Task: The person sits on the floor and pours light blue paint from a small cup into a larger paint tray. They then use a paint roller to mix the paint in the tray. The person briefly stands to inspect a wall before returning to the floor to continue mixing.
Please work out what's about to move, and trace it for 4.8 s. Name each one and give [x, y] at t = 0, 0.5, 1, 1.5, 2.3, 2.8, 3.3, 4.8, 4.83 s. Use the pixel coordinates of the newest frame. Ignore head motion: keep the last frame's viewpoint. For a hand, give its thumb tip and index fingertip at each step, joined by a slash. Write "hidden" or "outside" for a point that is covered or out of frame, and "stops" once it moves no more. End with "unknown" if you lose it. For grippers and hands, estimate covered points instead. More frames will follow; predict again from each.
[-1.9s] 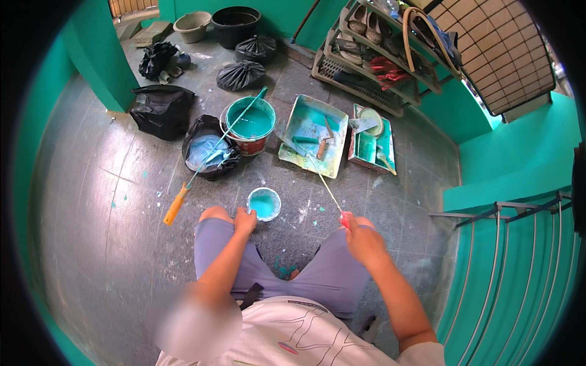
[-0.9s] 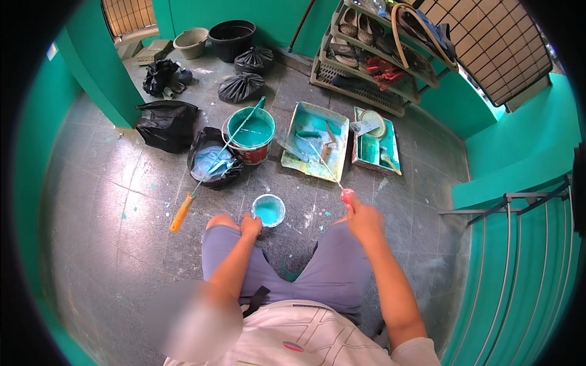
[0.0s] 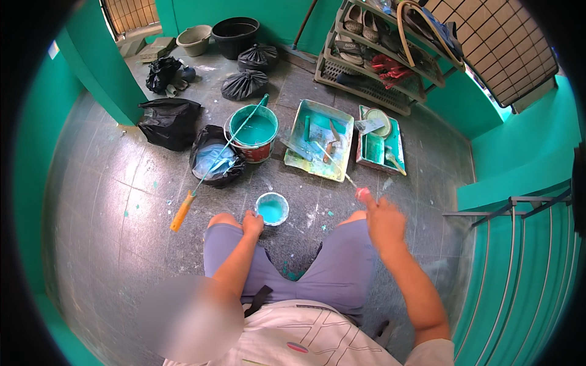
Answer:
small white plastic paint cup: [272, 209] [275, 201] [294, 135] [300, 121] [306, 121] [306, 120] [308, 121] [270, 212] [268, 211]
paint roller with red handle: [340, 169] [349, 184] [354, 193] [350, 199] [352, 194] [353, 196] [350, 198] [327, 191] [326, 190]
left hand: [258, 216]/[254, 215] [260, 206]/[255, 205] [279, 133]/[272, 130] [287, 110]/[284, 107] [297, 108]/[295, 106] [296, 108]/[294, 106] [300, 109]/[297, 108] [256, 216]/[250, 217] [256, 216]/[250, 217]
right hand: [371, 212]/[369, 196] [379, 231]/[382, 217] [381, 248]/[385, 236] [384, 254]/[387, 244] [384, 251]/[388, 241] [386, 254]/[390, 244] [385, 255]/[388, 244] [349, 233]/[348, 218] [349, 235]/[347, 220]

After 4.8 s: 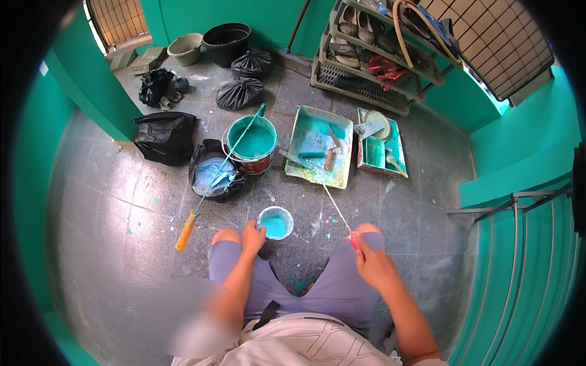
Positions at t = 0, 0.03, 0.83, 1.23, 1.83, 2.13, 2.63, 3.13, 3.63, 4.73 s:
paint roller with red handle: [333, 202] [332, 202] [331, 198] [330, 188] [331, 180] [335, 190] [332, 197] [336, 193] [328, 196] [332, 201]
left hand: [262, 227]/[256, 229] [262, 227]/[256, 229] [262, 225]/[258, 224] [259, 225]/[256, 225] [261, 223]/[259, 224] [259, 224]/[257, 225] [260, 224]/[257, 225] [289, 225]/[284, 221] [344, 223]/[350, 233] [202, 238]/[201, 238]
right hand: [357, 244]/[355, 229] [357, 245]/[354, 230] [353, 239]/[353, 223] [355, 237]/[359, 219] [350, 229]/[354, 211] [361, 238]/[363, 222] [352, 242]/[356, 226] [357, 244]/[359, 226] [346, 244]/[346, 227] [349, 243]/[348, 227]

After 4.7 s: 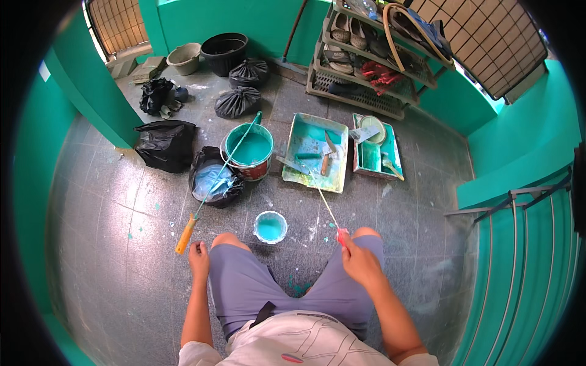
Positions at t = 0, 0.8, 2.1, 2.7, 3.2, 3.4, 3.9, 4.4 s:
small white plastic paint cup: [270, 227] [270, 227] [270, 227] [270, 227] [270, 227] [270, 227] [274, 226] [275, 216]
left hand: [202, 242]/[201, 243] [203, 279]/[215, 285] [251, 232]/[248, 234] [252, 232]/[250, 234] [252, 232]/[250, 234] [252, 232]/[250, 234] [261, 231]/[254, 232] [263, 220]/[260, 219]
right hand: [345, 245]/[344, 230] [346, 245]/[345, 230] [348, 247]/[343, 246] [334, 250]/[336, 238] [336, 246]/[338, 237] [338, 247]/[343, 236] [351, 251]/[357, 238] [358, 262]/[361, 246]

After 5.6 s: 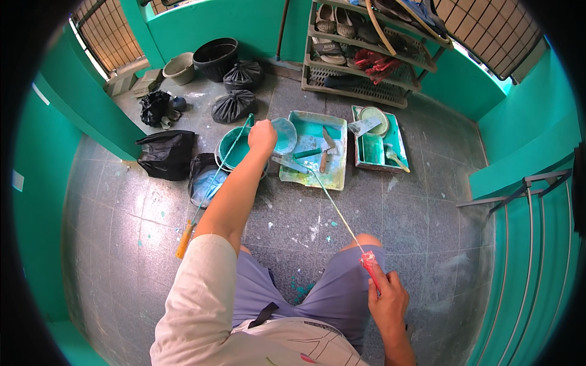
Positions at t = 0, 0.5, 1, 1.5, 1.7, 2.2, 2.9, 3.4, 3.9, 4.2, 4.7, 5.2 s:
small white plastic paint cup: [282, 136] [288, 135] [292, 136] [300, 134] [302, 135] [299, 134] [276, 172] [269, 232] [272, 228] [265, 230] stops
paint roller with red handle: [340, 214] [340, 213] [341, 213] [342, 215] [342, 216] [341, 214] [327, 201] [319, 197] [318, 183] [319, 192] [316, 188] [323, 176]
left hand: [270, 131]/[267, 130] [274, 128]/[274, 130] [280, 128]/[280, 130] [289, 126]/[289, 128] [291, 126]/[291, 129] [288, 126]/[288, 128] [261, 172]/[261, 174] [258, 233]/[255, 229] [258, 230]/[254, 227] [244, 228]/[237, 223] [239, 230]/[237, 227] [238, 230]/[236, 228]
right hand: [373, 283]/[376, 265] [372, 281]/[376, 263] [373, 280]/[377, 263] [375, 283]/[379, 264] [375, 284]/[379, 265] [376, 284]/[381, 265] [355, 255]/[357, 237] [344, 244]/[346, 226] [341, 229]/[341, 211] [344, 235]/[343, 216] [342, 231]/[342, 210] [353, 214]/[352, 197]

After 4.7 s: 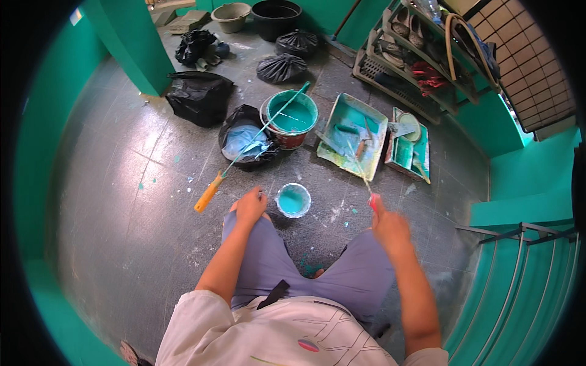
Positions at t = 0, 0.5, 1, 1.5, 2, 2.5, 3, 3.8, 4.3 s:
paint roller with red handle: [363, 173] [374, 164] [360, 178] [374, 171] [350, 184] [361, 188] [362, 185] [361, 177] [365, 181]
left hand: [262, 195]/[259, 191] [260, 194]/[257, 192] [260, 194]/[257, 192] [259, 194]/[257, 192] [261, 193]/[258, 193] [262, 194]/[259, 193] [261, 194]/[259, 194] [260, 194]/[258, 194] [275, 200]/[267, 196]
right hand: [377, 220]/[380, 200] [394, 206]/[395, 191] [371, 226]/[372, 206] [383, 222]/[391, 203] [350, 237]/[358, 224] [361, 237]/[365, 226] [376, 239]/[380, 221] [373, 225]/[376, 209] [377, 229]/[379, 214]

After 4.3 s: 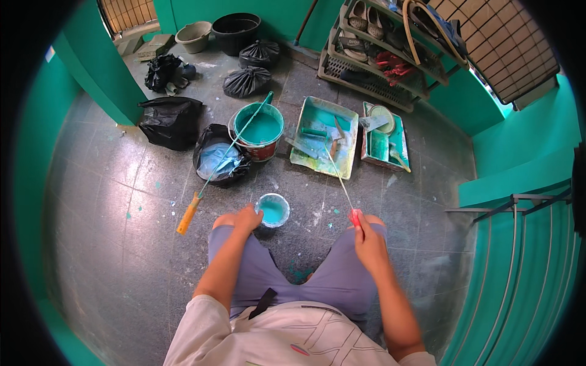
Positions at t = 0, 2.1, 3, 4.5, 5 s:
small white plastic paint cup: [272, 210] [320, 115] [317, 122] [316, 128] [276, 207]
paint roller with red handle: [342, 182] [348, 196] [348, 195] [348, 199] [344, 189]
left hand: [260, 211]/[252, 208] [307, 107]/[307, 109] [306, 113]/[305, 114] [305, 124]/[299, 124] [264, 206]/[261, 200]
right hand: [360, 228]/[361, 213] [359, 250]/[364, 237] [360, 249]/[365, 236] [358, 253]/[360, 237] [361, 240]/[362, 221]

